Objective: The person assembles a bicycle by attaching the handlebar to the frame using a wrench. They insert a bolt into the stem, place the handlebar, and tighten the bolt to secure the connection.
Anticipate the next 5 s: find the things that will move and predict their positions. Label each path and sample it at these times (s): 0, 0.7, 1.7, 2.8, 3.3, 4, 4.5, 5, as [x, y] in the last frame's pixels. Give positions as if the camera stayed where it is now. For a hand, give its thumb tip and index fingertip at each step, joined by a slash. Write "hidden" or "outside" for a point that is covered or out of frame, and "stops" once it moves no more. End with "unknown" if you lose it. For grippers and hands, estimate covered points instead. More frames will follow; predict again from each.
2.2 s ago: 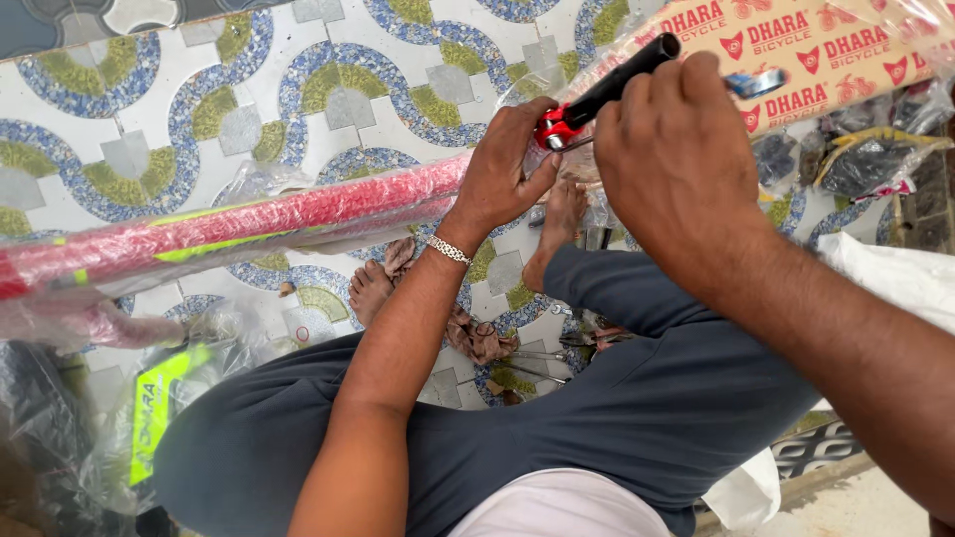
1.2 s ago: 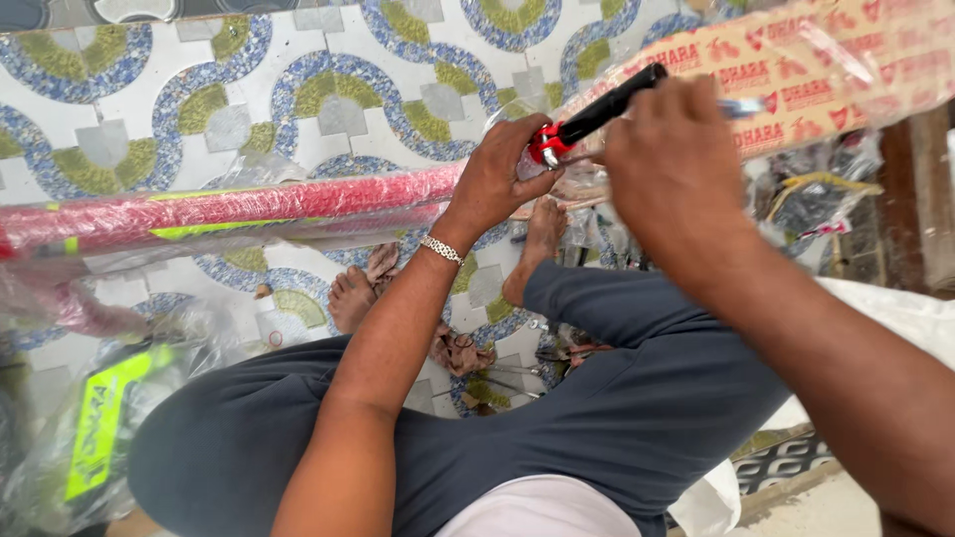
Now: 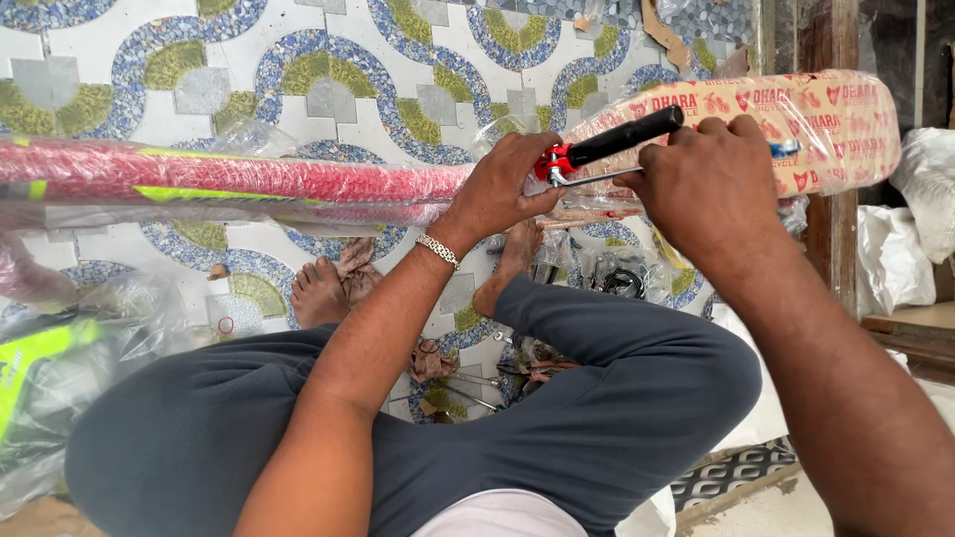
silver offset ring wrench: [668, 164] [649, 194] [656, 178] [661, 181] [640, 199] [658, 177] [633, 186] [646, 171]
right hand: [623, 179]/[665, 174] [629, 196]/[659, 199] [607, 182]/[644, 200] [596, 186]/[638, 194] [613, 203]/[640, 205] [624, 181]/[632, 180] [597, 187]/[627, 188] [607, 188]/[620, 187]

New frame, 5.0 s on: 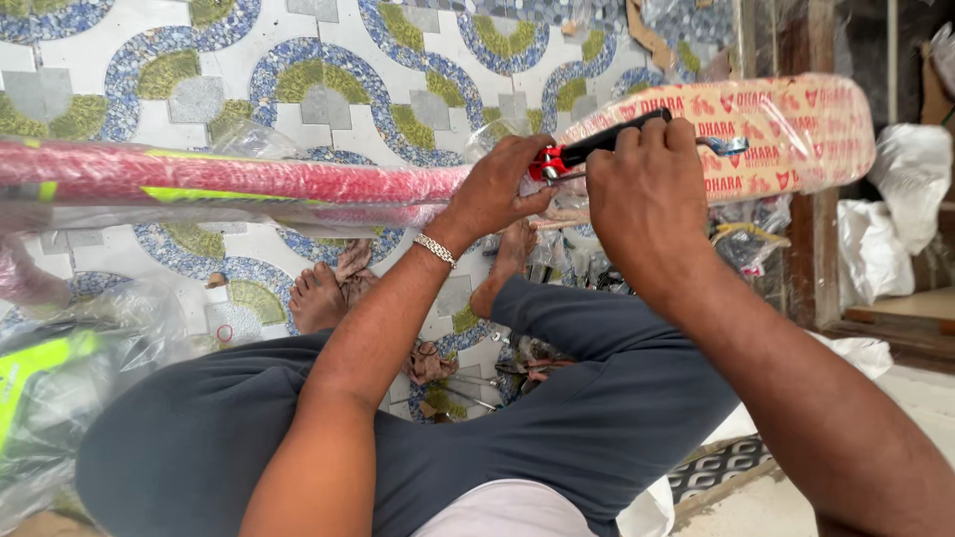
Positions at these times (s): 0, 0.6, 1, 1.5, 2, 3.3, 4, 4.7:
silver offset ring wrench: [646, 160] [632, 182] [652, 166] [660, 160] [631, 176] [623, 153] [650, 172] [643, 195]
left hand: [552, 193]/[549, 135] [555, 195]/[550, 136] [560, 195]/[552, 126] [559, 194]/[551, 140] [558, 189]/[550, 138] [554, 183]/[542, 138] [543, 184]/[536, 151] [559, 215]/[534, 154]
right hand: [610, 177]/[621, 176] [600, 187]/[625, 187] [603, 180]/[625, 178] [606, 170]/[654, 169] [601, 187]/[631, 186] [592, 167]/[621, 165] [603, 178]/[648, 186] [613, 202]/[648, 208]

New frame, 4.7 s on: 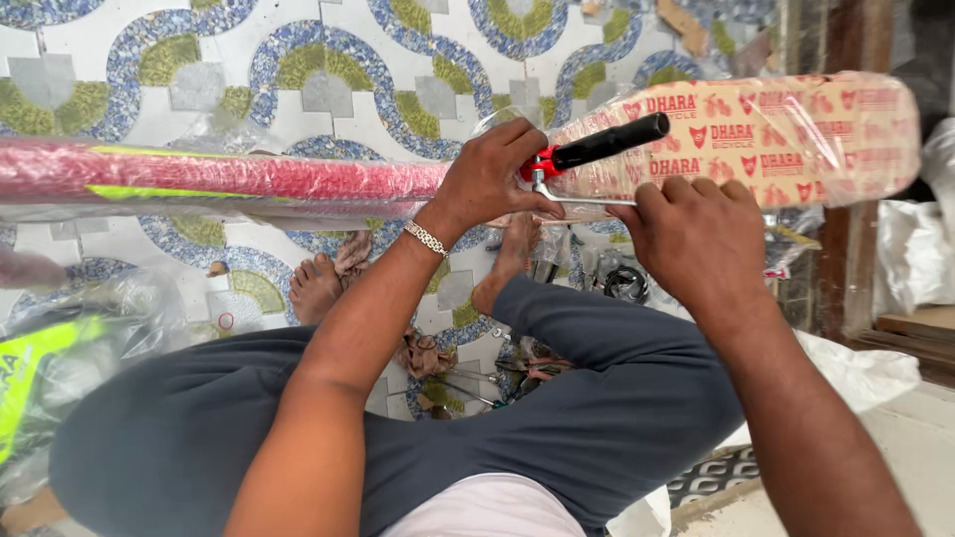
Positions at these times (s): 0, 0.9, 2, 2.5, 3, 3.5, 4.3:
silver offset ring wrench: [649, 206] [644, 199] [643, 186] [650, 194] [618, 204] [636, 169] [619, 209]
left hand: [560, 222]/[536, 155] [561, 201]/[544, 162] [564, 209]/[538, 167] [550, 200]/[538, 161] [554, 209]/[533, 161] [551, 200]/[533, 157] [549, 213]/[529, 175]
right hand: [617, 211]/[654, 220] [590, 200]/[633, 215] [584, 193]/[623, 197] [593, 194]/[636, 204] [595, 206]/[629, 212] [581, 182]/[622, 199] [587, 207]/[621, 215]

